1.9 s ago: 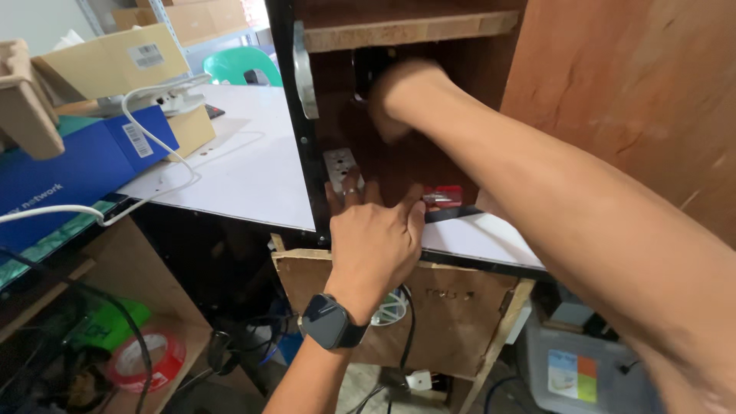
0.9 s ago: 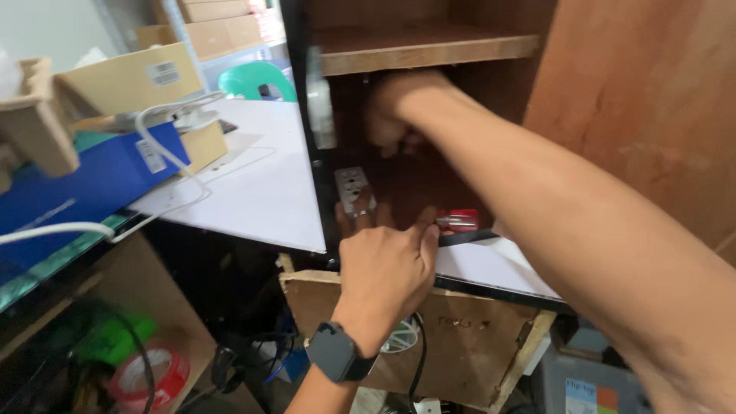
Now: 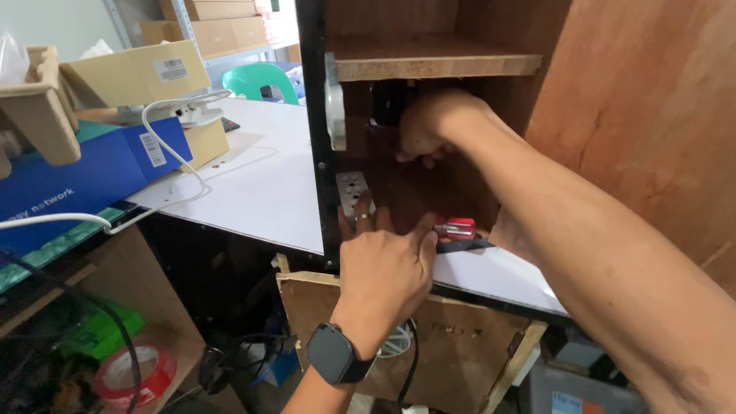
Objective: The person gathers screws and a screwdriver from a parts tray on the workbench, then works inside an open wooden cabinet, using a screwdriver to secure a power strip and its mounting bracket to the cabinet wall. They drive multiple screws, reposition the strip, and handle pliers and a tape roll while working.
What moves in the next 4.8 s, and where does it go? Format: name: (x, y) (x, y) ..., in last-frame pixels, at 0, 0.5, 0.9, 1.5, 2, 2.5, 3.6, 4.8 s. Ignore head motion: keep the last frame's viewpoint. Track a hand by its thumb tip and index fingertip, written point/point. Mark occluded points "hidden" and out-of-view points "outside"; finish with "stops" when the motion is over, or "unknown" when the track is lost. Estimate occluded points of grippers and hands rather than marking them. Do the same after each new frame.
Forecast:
black and orange screwdriver: hidden hidden hidden (720, 162) outside outside outside outside
wooden cabinet door: (644, 132) (644, 132) (644, 132) (644, 132) (644, 132) (631, 73) outside outside
left hand: (431, 236)/(432, 210) (432, 233)/(434, 206) (430, 235)/(432, 210) (441, 230)/(434, 193) outside outside outside outside
right hand: (398, 162)/(430, 166) (405, 162)/(413, 151) (402, 142)/(403, 138) (690, 210)/(684, 155) outside outside outside outside

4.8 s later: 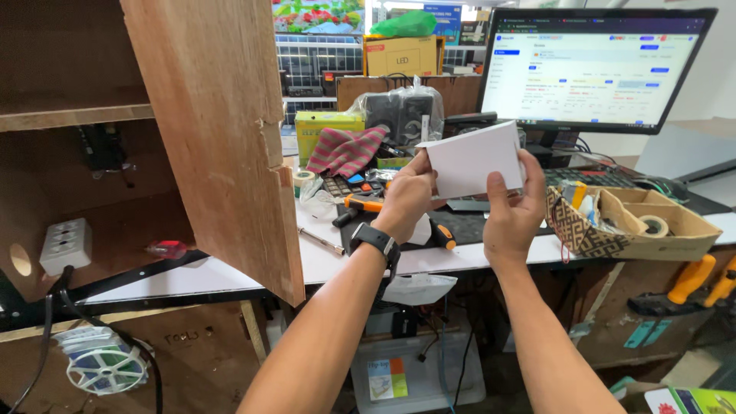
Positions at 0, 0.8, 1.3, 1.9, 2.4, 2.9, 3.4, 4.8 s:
small white cardboard box: (474, 161) (467, 161) (525, 162) (478, 196) stops
perforated metal power supply: hidden hidden (455, 162) (447, 117) outside (102, 186) (103, 201) (163, 215)
left hand: (438, 169)/(449, 149) (438, 182)/(442, 177) (436, 157)/(422, 149) (451, 142)/(403, 117) (427, 122)/outside (87, 242)/(90, 207) (179, 247)/(158, 230) (147, 221)/(132, 221)
right hand: (495, 173)/(517, 153) (494, 175)/(515, 153) (552, 177)/(566, 173) (502, 172)/(523, 162) (447, 51)/(470, 9) (116, 193)/(135, 174) (105, 208)/(129, 190) (178, 233)/(164, 223)

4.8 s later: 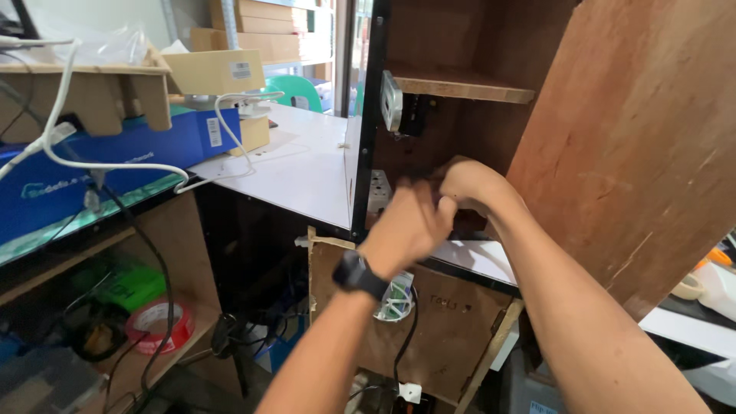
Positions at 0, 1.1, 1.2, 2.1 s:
perforated metal power supply: (435, 186) (420, 193) (420, 193) hidden
left hand: (456, 193)/(437, 188) (415, 196)/(393, 183) (418, 191)/(395, 195) outside
right hand: (443, 206)/(428, 193) (460, 196)/(457, 159) (512, 221)/(508, 191) outside

